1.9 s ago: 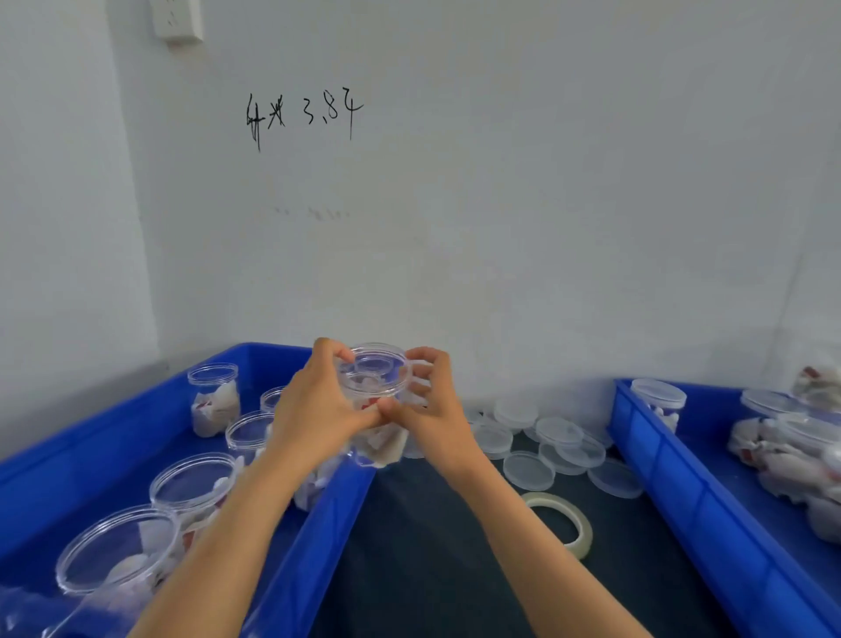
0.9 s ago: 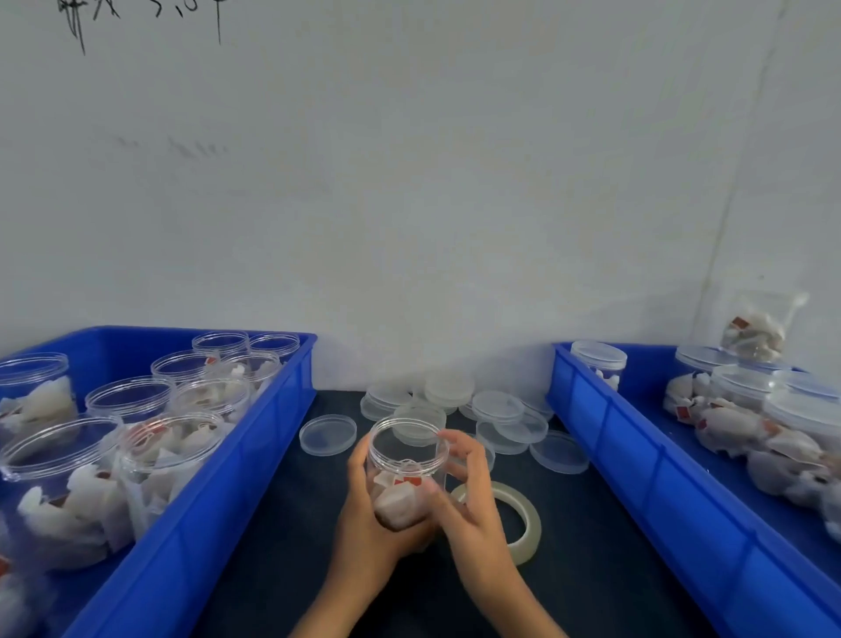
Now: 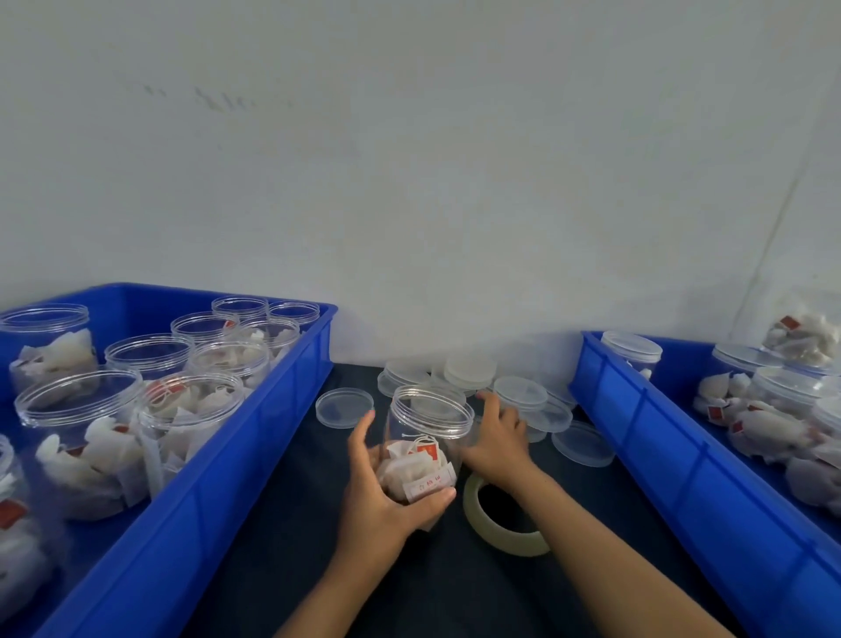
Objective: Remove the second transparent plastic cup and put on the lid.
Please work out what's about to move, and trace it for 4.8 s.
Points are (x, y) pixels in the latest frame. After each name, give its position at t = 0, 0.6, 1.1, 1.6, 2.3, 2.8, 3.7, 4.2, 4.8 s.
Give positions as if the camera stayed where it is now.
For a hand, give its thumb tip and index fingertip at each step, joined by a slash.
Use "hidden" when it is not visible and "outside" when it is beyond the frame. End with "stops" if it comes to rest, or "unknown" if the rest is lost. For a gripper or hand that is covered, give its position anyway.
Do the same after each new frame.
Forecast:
clear plastic cup with tea bags: (423, 456) (425, 449) (460, 473) (456, 485) (443, 481) (439, 469) (438, 472) (447, 476) (465, 468)
translucent round lid: (505, 451) (503, 460) (525, 440) (521, 468) (505, 460) (502, 461) (501, 453) (513, 460) (506, 448)
left hand: (454, 500)/(389, 410) (448, 486)/(404, 431) (478, 535)/(447, 435) (471, 510)/(409, 421) (449, 462)/(430, 443) (446, 469)/(411, 420) (437, 459)/(425, 437) (455, 474)/(422, 433) (477, 531)/(431, 414)
right hand: (440, 442)/(478, 395) (480, 488)/(519, 401) (520, 431)/(507, 387) (503, 444)/(506, 399) (498, 442)/(482, 395) (495, 440)/(489, 396) (486, 435)/(490, 384) (513, 428)/(481, 429) (523, 427)/(510, 390)

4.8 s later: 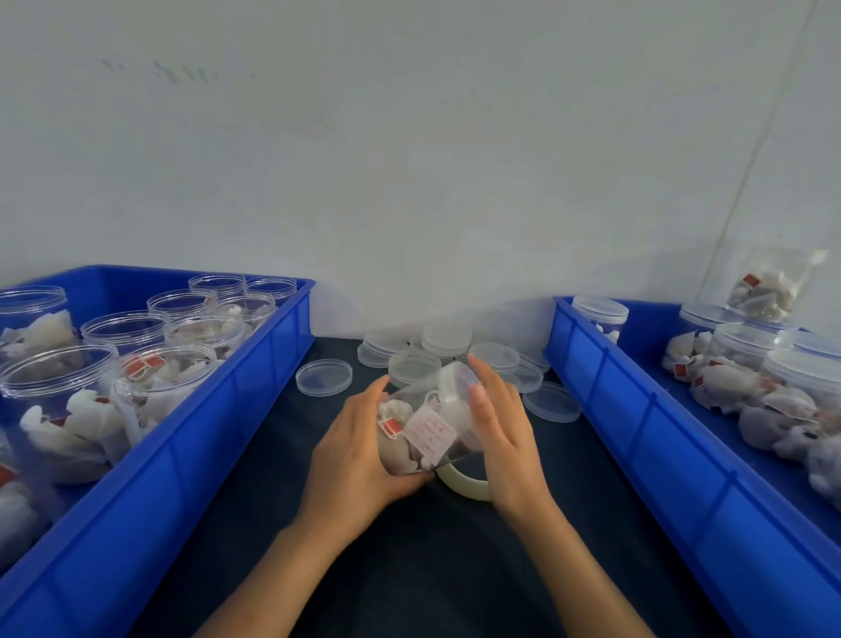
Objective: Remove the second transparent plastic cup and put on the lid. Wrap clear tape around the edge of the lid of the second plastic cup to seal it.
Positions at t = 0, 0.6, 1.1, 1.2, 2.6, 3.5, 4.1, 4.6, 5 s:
clear plastic cup with tea bags: (426, 422) (382, 421) (378, 408) (378, 408) (378, 408) (378, 408) (378, 408) (388, 425) (405, 441)
translucent round lid: (463, 401) (378, 374) (377, 374) (377, 374) (377, 374) (377, 374) (377, 374) (391, 376) (413, 382)
roll of clear tape: (470, 474) (473, 440) (439, 424) (441, 425) (446, 440) (455, 431) (463, 424) (464, 412) (482, 411)
left hand: (439, 478)/(396, 375) (403, 452)/(357, 415) (433, 444)/(433, 422) (429, 446)/(432, 419) (406, 447)/(411, 451) (425, 448)/(420, 445) (413, 435)/(405, 426) (423, 447)/(364, 363) (435, 451)/(379, 362)
right hand: (473, 380)/(469, 349) (451, 446)/(464, 453) (419, 451)/(417, 456) (416, 452)/(415, 455) (410, 481)/(417, 469) (416, 469)/(430, 463) (438, 433)/(415, 425) (439, 418)/(451, 437) (453, 407)/(463, 434)

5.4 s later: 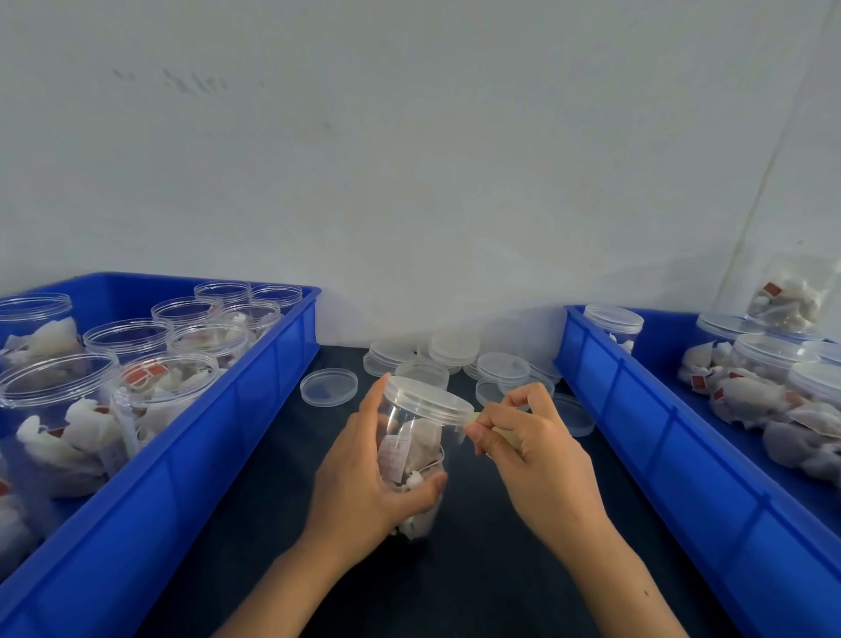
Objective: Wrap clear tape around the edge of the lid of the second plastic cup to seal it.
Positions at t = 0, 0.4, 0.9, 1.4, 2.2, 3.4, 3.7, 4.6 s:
clear plastic cup with tea bags: (417, 456) (418, 460) (403, 473) (381, 469) (391, 484) (379, 471) (380, 470) (390, 489)
translucent round lid: (428, 400) (431, 403) (400, 412) (393, 404) (400, 412) (386, 403) (393, 406) (404, 414)
roll of clear tape: (505, 435) (503, 441) (468, 456) (471, 438) (487, 421) (462, 441) (496, 435) (484, 429)
left hand: (451, 483)/(395, 371) (452, 489)/(399, 375) (449, 459)/(377, 391) (429, 448)/(371, 379) (430, 435)/(370, 393) (421, 434)/(372, 388) (425, 448)/(376, 388) (412, 439)/(389, 400)
right hand: (465, 425)/(481, 454) (454, 428)/(473, 455) (461, 443)/(436, 451) (456, 434)/(486, 484) (458, 415)/(476, 451) (430, 437)/(484, 495) (458, 434)/(504, 484) (448, 424)/(484, 473)

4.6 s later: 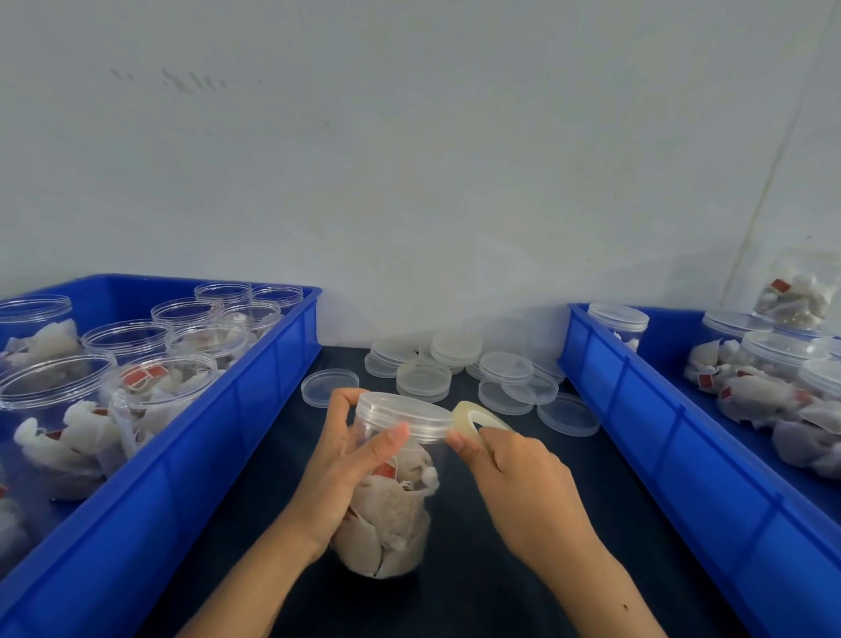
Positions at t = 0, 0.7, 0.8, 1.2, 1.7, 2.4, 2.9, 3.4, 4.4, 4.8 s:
clear plastic cup with tea bags: (390, 491) (395, 484) (396, 485) (384, 481) (381, 483) (396, 474) (385, 475) (378, 474) (388, 469) (378, 470)
translucent round lid: (405, 414) (401, 410) (403, 410) (390, 406) (401, 410) (412, 409) (397, 407) (394, 405) (407, 407) (388, 406)
roll of clear tape: (486, 429) (479, 437) (481, 437) (468, 435) (485, 434) (478, 441) (458, 444) (487, 435) (469, 458) (472, 448)
left hand: (413, 440)/(389, 400) (451, 449)/(373, 385) (449, 445)/(376, 387) (425, 427)/(384, 398) (429, 447)/(390, 397) (400, 417)/(395, 386) (436, 445)/(380, 386) (427, 444)/(382, 401) (391, 407)/(363, 358) (425, 450)/(372, 392)
right hand: (449, 425)/(487, 474) (446, 428)/(471, 489) (443, 434)/(470, 490) (436, 433)/(489, 483) (454, 429)/(504, 478) (441, 435)/(477, 493) (434, 441)/(448, 492) (454, 434)/(502, 478) (431, 435)/(482, 488) (428, 443)/(440, 504)

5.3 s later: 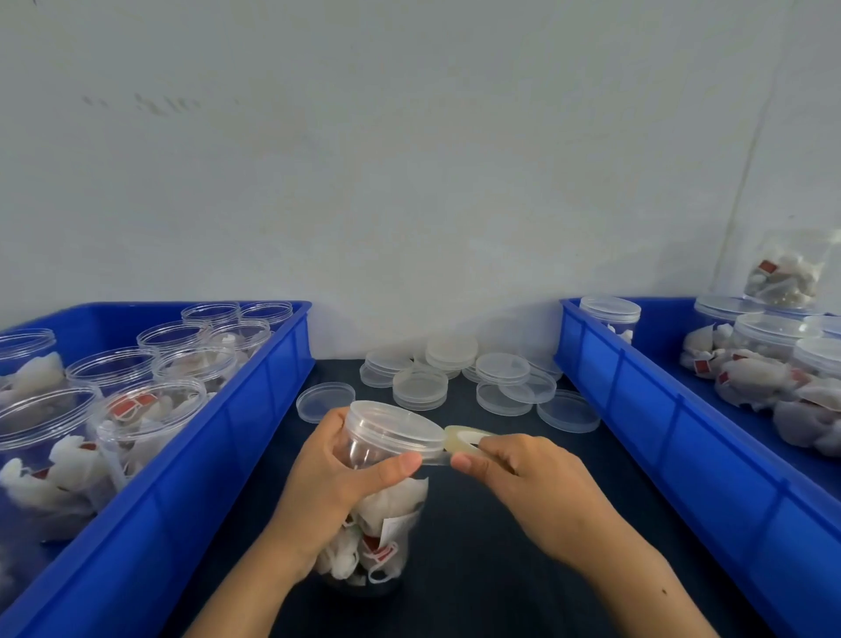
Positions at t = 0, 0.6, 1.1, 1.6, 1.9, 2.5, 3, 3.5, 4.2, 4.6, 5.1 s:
clear plastic cup with tea bags: (377, 502) (388, 502) (380, 489) (376, 489) (391, 498) (387, 503) (389, 505) (394, 490) (377, 501) (383, 507) (389, 495)
roll of clear tape: (474, 442) (465, 458) (456, 472) (465, 458) (483, 449) (465, 450) (469, 446) (466, 450) (462, 443) (473, 442) (471, 444)
left hand: (415, 475)/(391, 417) (416, 470)/(378, 408) (430, 469)/(376, 402) (420, 461)/(376, 404) (427, 475)/(401, 416) (407, 468)/(373, 404) (408, 475)/(378, 406) (430, 458)/(401, 402) (409, 446)/(387, 413) (407, 465)/(405, 417) (411, 448)/(409, 409)
right hand: (448, 448)/(500, 478) (438, 447)/(498, 492) (417, 460)/(465, 504) (445, 451)/(484, 506) (447, 457)/(475, 492) (440, 457)/(473, 482) (446, 454)/(477, 476) (433, 441)/(480, 480) (441, 444)/(494, 485) (447, 438)/(497, 477) (440, 444)/(491, 490)

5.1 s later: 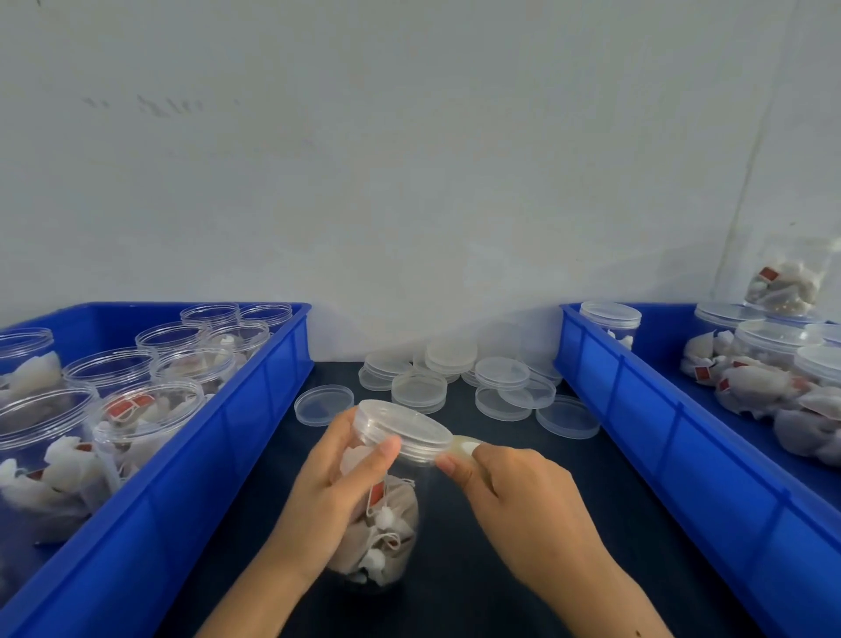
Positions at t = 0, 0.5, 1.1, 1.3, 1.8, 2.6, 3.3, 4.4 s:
clear plastic cup with tea bags: (385, 501) (374, 511) (388, 506) (386, 497) (382, 501) (385, 447) (397, 441) (411, 470)
roll of clear tape: (469, 450) (458, 464) (487, 450) (490, 454) (487, 454) (492, 439) (486, 438) (493, 467)
left hand: (408, 454)/(407, 414) (432, 490)/(372, 403) (432, 491)/(394, 401) (448, 504)/(390, 394) (445, 488)/(375, 396) (459, 476)/(376, 376) (475, 477)/(393, 377) (483, 470)/(394, 373)
right hand: (438, 450)/(489, 497) (432, 464)/(461, 514) (436, 469)/(485, 490) (424, 467)/(474, 495) (434, 458)/(471, 492) (452, 435)/(482, 482) (476, 449)/(487, 474) (457, 447)/(497, 493)

